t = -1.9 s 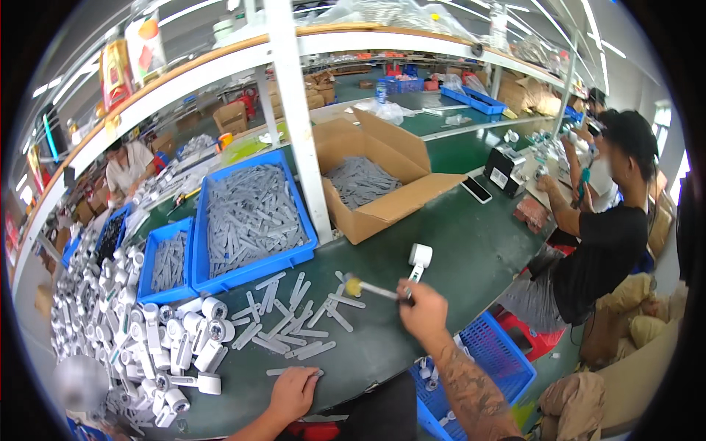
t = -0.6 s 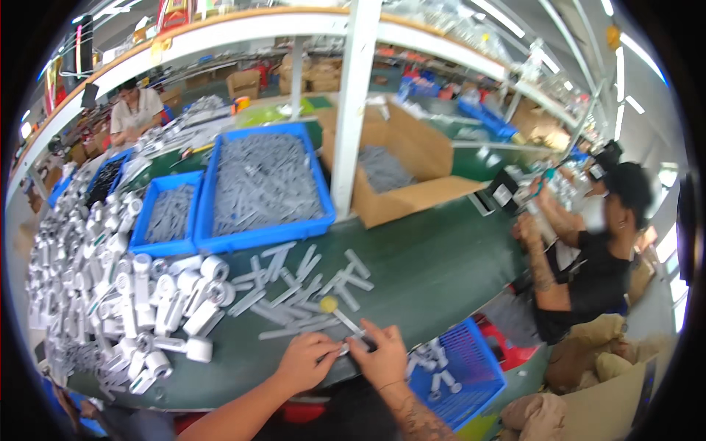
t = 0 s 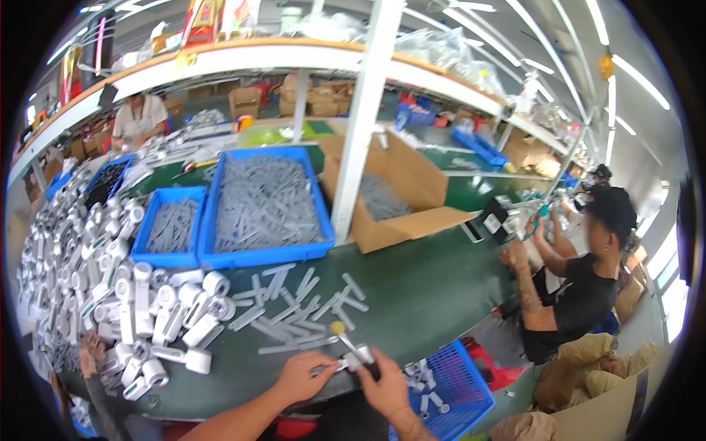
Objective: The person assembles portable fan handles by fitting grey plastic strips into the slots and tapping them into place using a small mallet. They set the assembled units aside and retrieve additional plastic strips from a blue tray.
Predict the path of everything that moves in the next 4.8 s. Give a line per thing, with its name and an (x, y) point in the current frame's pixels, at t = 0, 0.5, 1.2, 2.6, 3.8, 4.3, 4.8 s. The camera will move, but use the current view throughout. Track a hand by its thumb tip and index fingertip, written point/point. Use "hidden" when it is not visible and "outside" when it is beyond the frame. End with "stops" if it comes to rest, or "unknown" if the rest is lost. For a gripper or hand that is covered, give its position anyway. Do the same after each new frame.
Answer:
small mallet with yellow head: (353, 347) (384, 371) (368, 367) (420, 311) (406, 302) (402, 303) (392, 306)
white portable fan: (344, 362) (344, 355) (345, 353) (361, 348) (100, 287) hidden hidden
left hand: (334, 370)/(333, 365) (337, 363)/(334, 359) (339, 361)/(334, 356) (341, 367)/(347, 355) (108, 296)/(108, 299) (212, 357)/(210, 358) (253, 375)/(248, 377)
right hand: (360, 367)/(374, 347) (393, 395)/(395, 371) (381, 394)/(379, 370) (421, 352)/(430, 342) (416, 326)/(425, 321) (413, 327)/(424, 321) (416, 322)/(426, 319)

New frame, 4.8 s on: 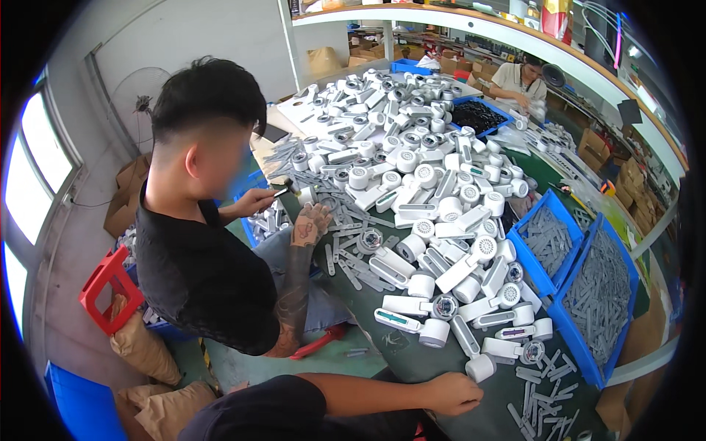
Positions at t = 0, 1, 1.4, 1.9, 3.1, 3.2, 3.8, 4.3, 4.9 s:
grey plastic strip: hidden hidden hidden hidden hidden hidden hidden (547, 392) (520, 434)
left hand: (475, 405)/(470, 401) (464, 389)/(460, 388) (485, 412)/(492, 409) (490, 427)/(510, 420) (509, 421)/(516, 420) (520, 421)/(525, 417) (526, 413)/(529, 410) (543, 399)/(545, 395) (522, 438)/(522, 434)
right hand: outside outside outside outside/(593, 438) outside outside outside outside outside

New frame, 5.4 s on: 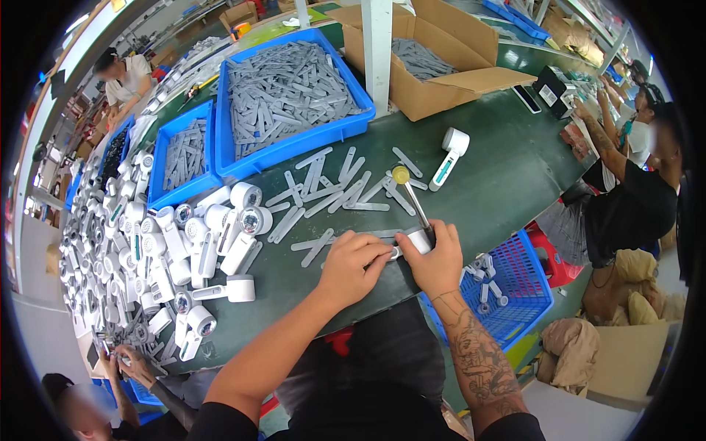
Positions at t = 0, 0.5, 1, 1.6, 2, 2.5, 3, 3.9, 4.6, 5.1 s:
small mallet with yellow head: (416, 202) (449, 255) (449, 251) (421, 257) (384, 269) (414, 264) (464, 156) (452, 214) (407, 209) (402, 210)
white portable fan: (397, 250) (401, 252) (391, 252) (395, 249) (396, 247) (393, 244) (261, 218) hidden hidden hidden
white portable fan: (449, 159) (449, 159) (449, 159) (449, 159) (449, 159) (449, 159) (449, 159) (438, 250) (394, 247) (396, 243)
grey plastic strip: hidden hidden hidden hidden hidden hidden hidden (350, 172) (372, 216) (380, 248)
left hand: (387, 257)/(388, 250) (390, 260)/(384, 255) (371, 263)/(363, 249) (371, 267)/(363, 248) (371, 266)/(360, 235) (373, 265)/(362, 236) (227, 254)/(224, 243) (341, 189)/(337, 186) (373, 219)/(376, 207) (391, 247)/(391, 240)
right hand: (399, 238)/(426, 226) (449, 291)/(449, 275) (451, 288)/(455, 283) (420, 290)/(432, 290) (407, 294)/(420, 294) (422, 295)/(431, 293) (462, 176)/(467, 175) (458, 234)/(462, 212) (414, 235)/(424, 215) (415, 239)/(424, 215)

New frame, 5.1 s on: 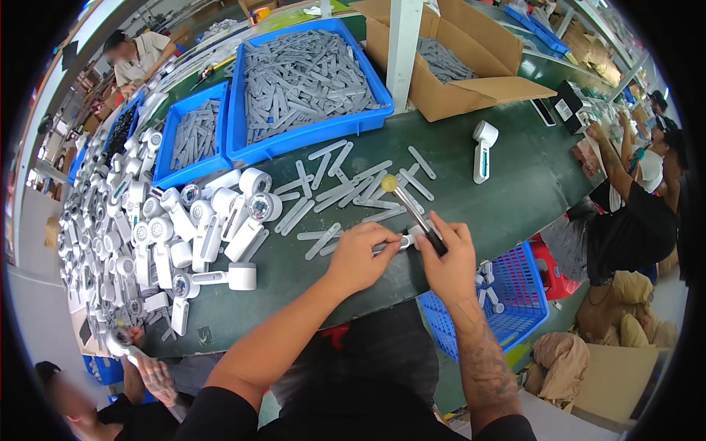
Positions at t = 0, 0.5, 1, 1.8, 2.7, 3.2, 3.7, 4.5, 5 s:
small mallet with yellow head: (410, 209) (434, 256) (417, 267) (438, 224) (483, 180) (463, 191) (445, 201) (437, 198) (430, 198)
white portable fan: (402, 241) (406, 238) (394, 243) (364, 244) hidden hidden hidden hidden hidden
white portable fan: (483, 151) (483, 151) (483, 151) (483, 151) (487, 215) (441, 238) (416, 250) (410, 248) (403, 250)
grey plastic strip: (385, 246) (392, 241) (380, 247) (360, 243) hidden hidden hidden hidden hidden
left hand: (396, 246)/(397, 239) (400, 249)/(395, 222) (380, 260)/(371, 245) (355, 254)/(347, 238) (317, 190)/(314, 180) (326, 175)/(328, 168) (315, 199)/(313, 192) (326, 221)/(320, 216) (319, 212)/(307, 210)
right hand: (422, 240)/(433, 216) (441, 285)/(447, 286) (429, 293)/(439, 291) (440, 244)/(448, 244) (495, 190)/(494, 168) (455, 220)/(472, 208) (431, 232)/(451, 220) (425, 231)/(445, 219) (417, 233)/(440, 219)

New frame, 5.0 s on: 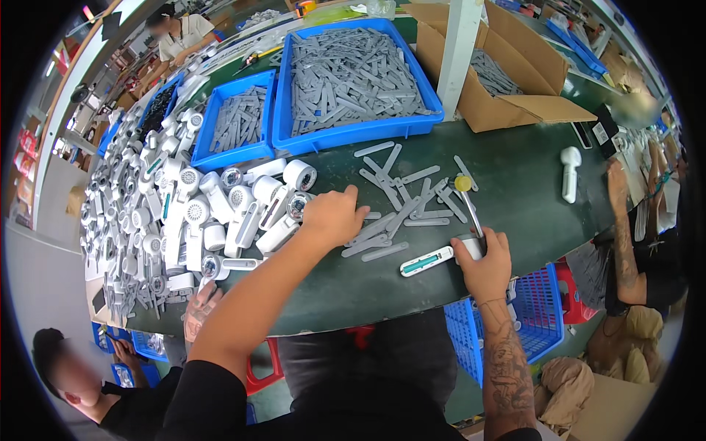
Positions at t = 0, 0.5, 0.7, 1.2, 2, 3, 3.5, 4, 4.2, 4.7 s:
small mallet with yellow head: (471, 209) (457, 215) (456, 215) (455, 214) (453, 212) (457, 267) (440, 277) (428, 282) (410, 286) (542, 255)
white portable fan: (439, 258) (425, 261) (425, 261) (428, 259) (433, 255) (431, 258) (417, 264) (419, 266) (423, 261) (228, 192)
grey plastic strip: hidden hidden hidden (363, 225) (414, 260) (416, 258) (405, 265) (412, 264) (417, 259) hidden
left hand: (362, 211)/(349, 208) (353, 197)/(347, 186) (364, 201)/(360, 186) (368, 226)/(363, 215) (423, 261)/(425, 253) (426, 266)/(418, 242) (406, 278)/(396, 265) (410, 277)/(399, 245) (409, 274)/(399, 242) (224, 224)/(223, 222)
right hand: (455, 243)/(478, 231) (440, 247)/(464, 233) (440, 247)/(464, 234) unknown

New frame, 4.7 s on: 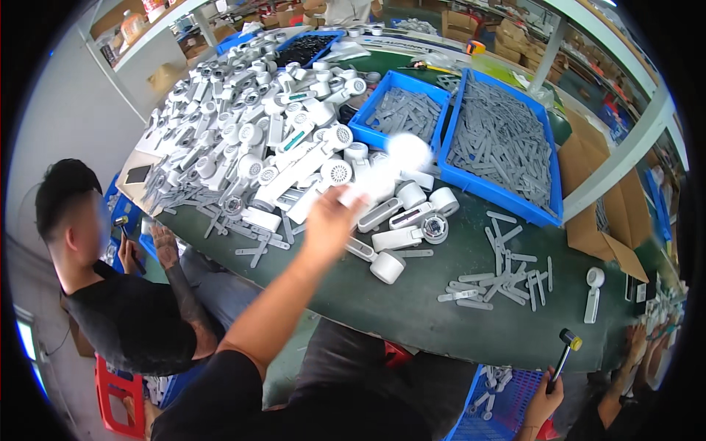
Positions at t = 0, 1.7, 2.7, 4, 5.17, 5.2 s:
small mallet with yellow head: (563, 359) (543, 312) (520, 297) (529, 300) (530, 294) (530, 294)
white portable fan: (592, 295) (508, 337) (476, 324) (482, 318) (492, 314) (491, 314)
grey plastic strip: hidden hidden hidden (487, 278) (487, 310) (487, 310)
left hand: (359, 196)/(352, 193) (487, 345)/(503, 332) (454, 303)/(453, 300) (486, 285)/(492, 279) (486, 313)/(492, 310) (486, 313)/(492, 309)
right hand: (547, 371)/(549, 365) (535, 326)/(540, 326) (503, 321)/(518, 312) (505, 319)/(521, 318) (505, 313)/(523, 312) (505, 313)/(523, 311)

